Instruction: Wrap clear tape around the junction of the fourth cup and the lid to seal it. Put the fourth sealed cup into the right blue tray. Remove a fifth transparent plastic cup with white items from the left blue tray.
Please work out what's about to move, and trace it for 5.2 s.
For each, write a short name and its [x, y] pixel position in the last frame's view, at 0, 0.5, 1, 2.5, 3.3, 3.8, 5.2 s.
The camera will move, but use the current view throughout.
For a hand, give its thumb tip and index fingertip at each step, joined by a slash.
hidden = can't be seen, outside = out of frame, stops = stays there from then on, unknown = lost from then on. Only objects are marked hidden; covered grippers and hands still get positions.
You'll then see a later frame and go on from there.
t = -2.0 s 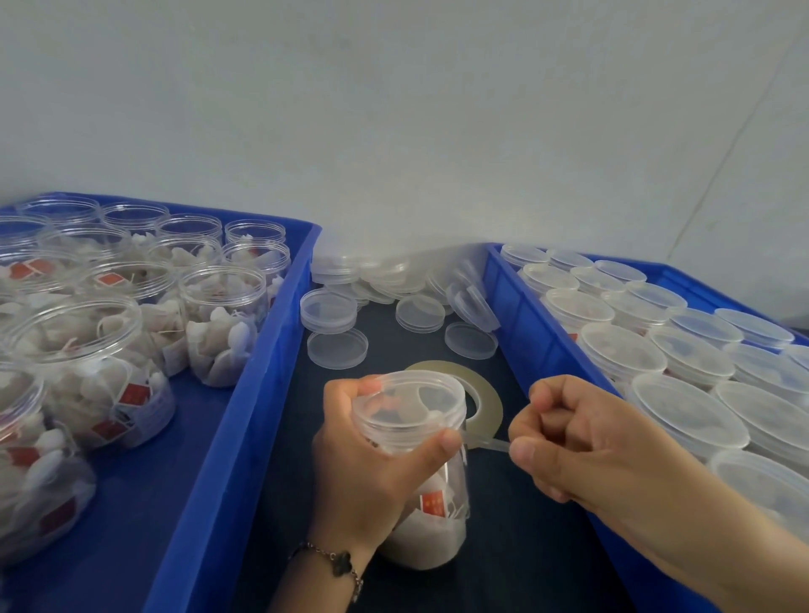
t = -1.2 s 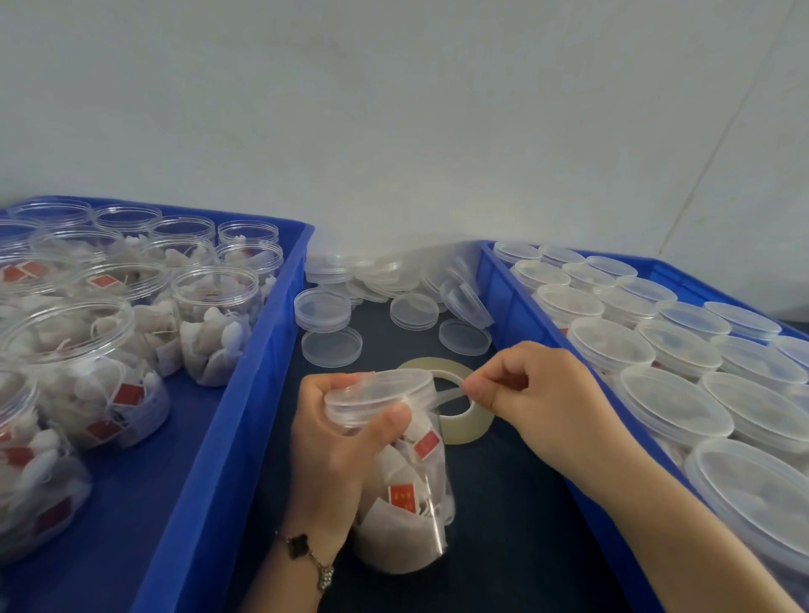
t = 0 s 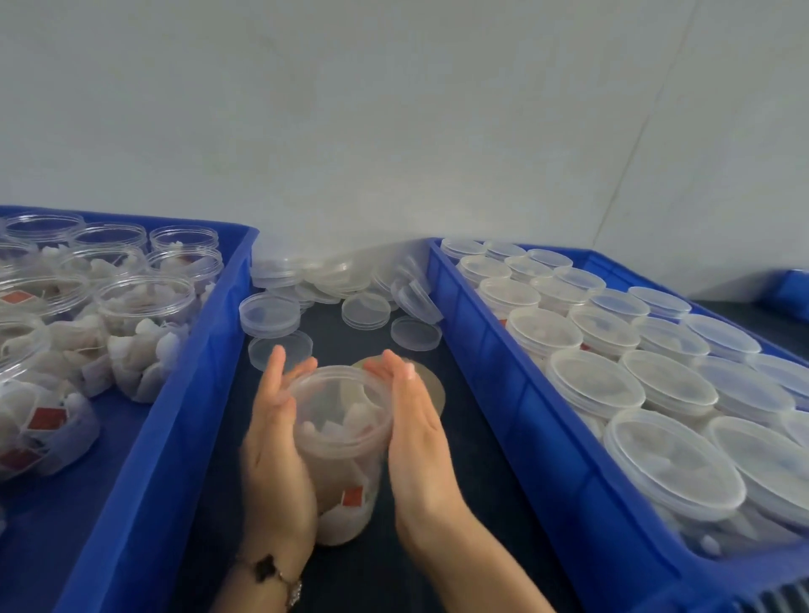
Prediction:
clear lidded cup of white sachets: [339, 452] [340, 452] [372, 418] hidden hidden hidden hidden
clear cup of white sachets with red tags: outside outside outside hidden hidden outside [288, 396]
left hand: [288, 384]/[296, 342] [286, 397]/[321, 375] [405, 354]/[368, 333] [537, 273]/[524, 273] [104, 449]/[106, 421] outside [349, 407]/[246, 358]
right hand: [387, 361]/[363, 344] [377, 395]/[351, 365] [328, 434]/[346, 326] [581, 256]/[582, 267] [41, 450]/[34, 408] outside [344, 376]/[334, 326]

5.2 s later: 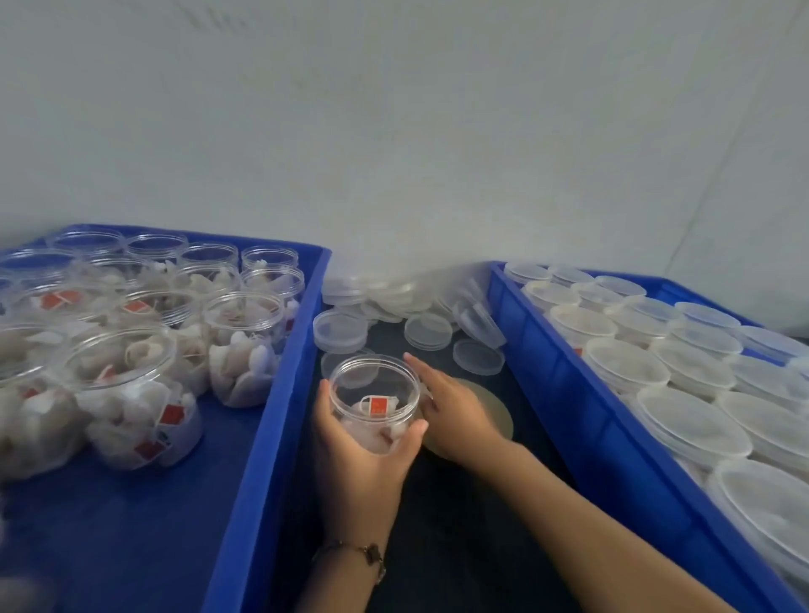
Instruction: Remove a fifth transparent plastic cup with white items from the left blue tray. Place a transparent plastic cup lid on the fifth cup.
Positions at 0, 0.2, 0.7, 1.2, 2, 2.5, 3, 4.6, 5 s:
round translucent plastic lid: [349, 368] [349, 368] [401, 340] [383, 377] [370, 380] [365, 382] [376, 380] [389, 390] [374, 391]
left hand: [425, 429]/[331, 374] [426, 433]/[332, 377] [433, 436]/[337, 376] [434, 425]/[336, 370] [406, 430]/[325, 368] unknown
right hand: [415, 397]/[406, 347] [380, 407]/[373, 364] [414, 312]/[403, 306] [345, 345]/[356, 337] [333, 391]/[316, 347] [323, 388]/[333, 360] [329, 409]/[336, 381] [326, 355]/[354, 326] [333, 390]/[338, 360]

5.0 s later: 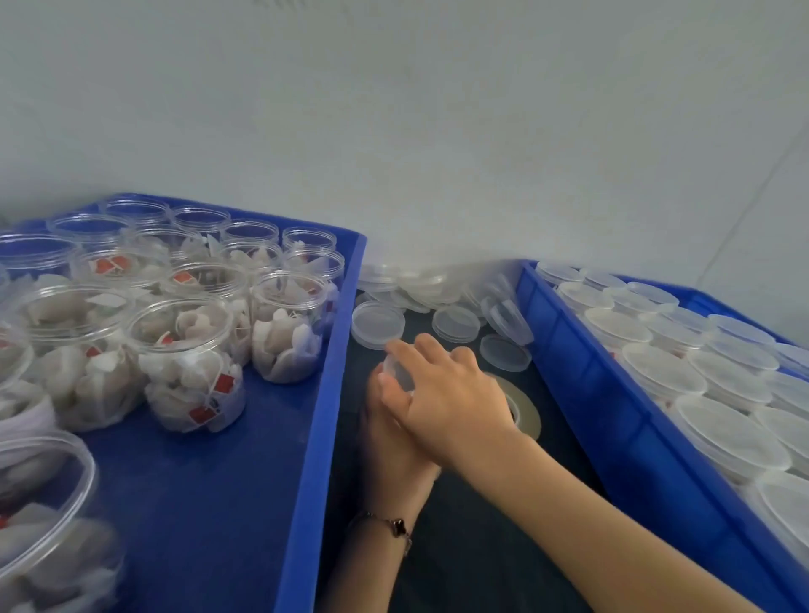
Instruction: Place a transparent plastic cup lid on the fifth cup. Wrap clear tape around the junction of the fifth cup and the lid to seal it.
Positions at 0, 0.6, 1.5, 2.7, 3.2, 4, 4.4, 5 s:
yellowish roll of clear tape: [501, 412] [501, 412] [560, 452] [562, 459] [568, 444] [565, 454] [562, 452] [553, 456]
right hand: [380, 372]/[382, 343] [401, 367]/[401, 318] [608, 425]/[572, 467] [612, 433]/[570, 467] [628, 427]/[587, 458] [613, 433]/[574, 465] [614, 431]/[575, 461] [606, 430]/[569, 467]

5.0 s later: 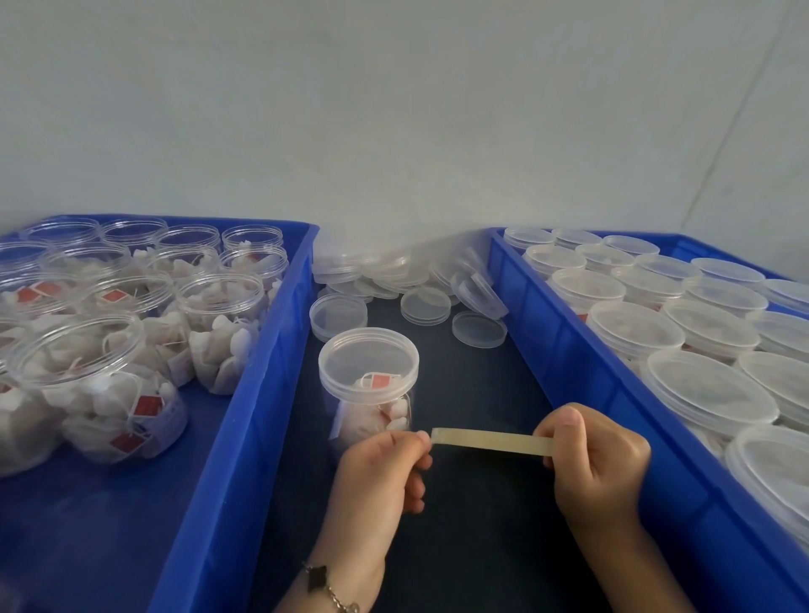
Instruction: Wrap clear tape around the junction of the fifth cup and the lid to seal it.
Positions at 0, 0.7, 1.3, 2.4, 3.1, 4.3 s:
yellowish roll of clear tape: [499, 441] [491, 438] [466, 425] [500, 347] [491, 356] [499, 373]
left hand: [423, 432]/[432, 461] [443, 428]/[433, 460] [417, 421]/[410, 423] [336, 395]/[331, 409] [340, 401]/[335, 405] [431, 423]/[306, 358]
right hand: [564, 403]/[533, 447] [540, 404]/[532, 455] [459, 443]/[467, 399] [457, 374]/[491, 371] [453, 376]/[484, 375] [468, 389]/[494, 388]

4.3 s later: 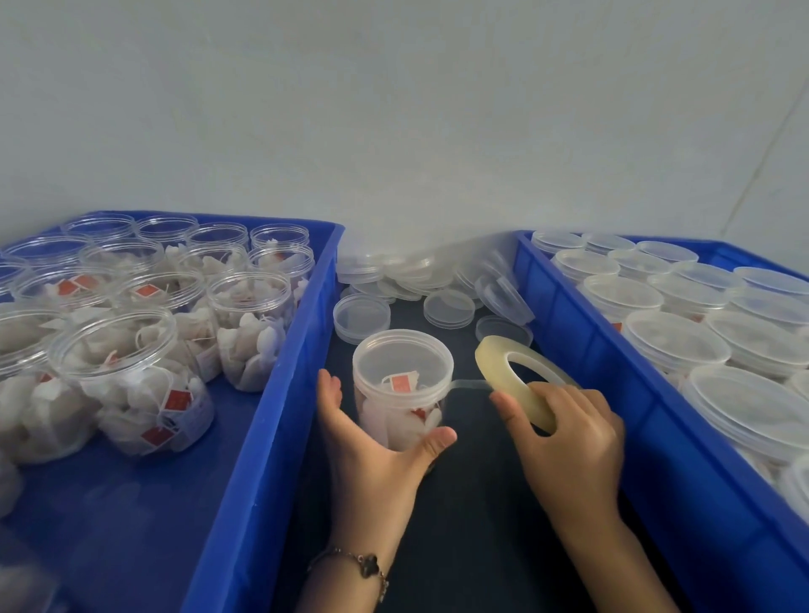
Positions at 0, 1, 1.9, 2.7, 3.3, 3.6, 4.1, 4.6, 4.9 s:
clear cup of white sachets with red tags: [402, 404] [473, 489] [421, 451] [478, 480] [468, 444] [451, 441] [443, 470] [473, 492] [512, 503]
round translucent plastic lid: [402, 364] [481, 396] [430, 374] [499, 404] [481, 381] [454, 385] [444, 387] [473, 399] [522, 424]
yellowish roll of clear tape: [528, 382] [510, 368] [527, 367] [490, 372] [515, 374] [501, 380] [518, 373] [499, 389] [502, 386]
left hand: [458, 431]/[333, 359] [491, 477]/[458, 415] [475, 449]/[392, 375] [501, 486]/[467, 397] [440, 419]/[432, 368] [523, 466]/[418, 357] [482, 458]/[453, 383] [494, 471]/[480, 396] [537, 478]/[531, 410]
right hand: [496, 397]/[522, 397] [529, 402]/[519, 387] [536, 402]/[540, 387] [483, 414]/[496, 405] [508, 405]/[512, 406] [493, 421]/[499, 408] [541, 378]/[548, 391] [527, 404]/[541, 419] [523, 405]/[543, 435]

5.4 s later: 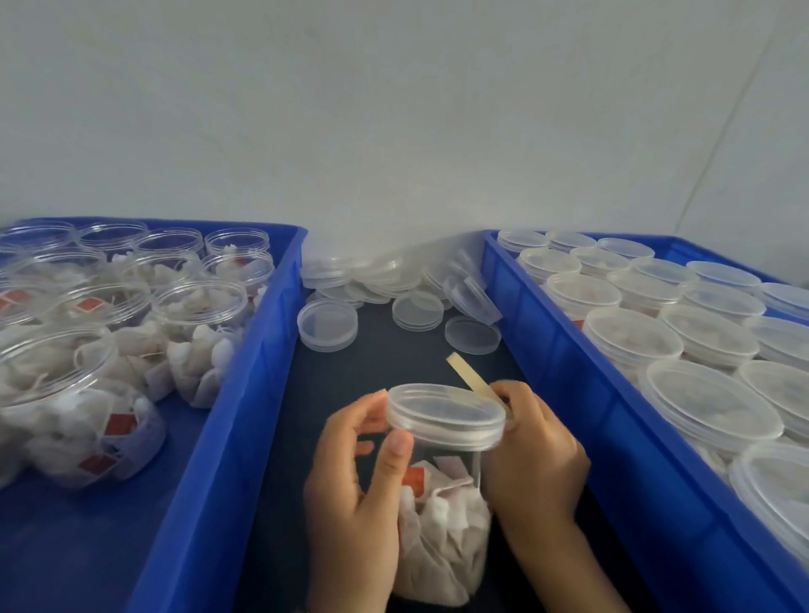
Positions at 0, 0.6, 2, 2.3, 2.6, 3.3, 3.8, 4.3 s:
clear cup of white sachets with red tags: [439, 495] [370, 467] [422, 484] [394, 476] [373, 478] [425, 525] [410, 503] [357, 443]
round translucent plastic lid: [445, 412] [356, 392] [426, 410] [386, 403] [361, 404] [431, 443] [420, 423] [353, 405]
yellowish roll of clear tape: [478, 384] [426, 393] [456, 388] [441, 395] [449, 411] [446, 398] [461, 387] [479, 389]
left hand: [413, 437]/[394, 393] [422, 427]/[335, 364] [419, 448]/[378, 355] [451, 458]/[369, 382] [406, 446]/[340, 380] [473, 542]/[418, 411] [417, 434]/[388, 377] [436, 442]/[331, 399]
right hand: [479, 421]/[493, 413] [429, 435]/[414, 347] [456, 426]/[462, 419] [424, 425]/[426, 381] [424, 451]/[422, 383] [431, 424]/[441, 391] [439, 408]/[460, 374] [446, 403]/[473, 333]

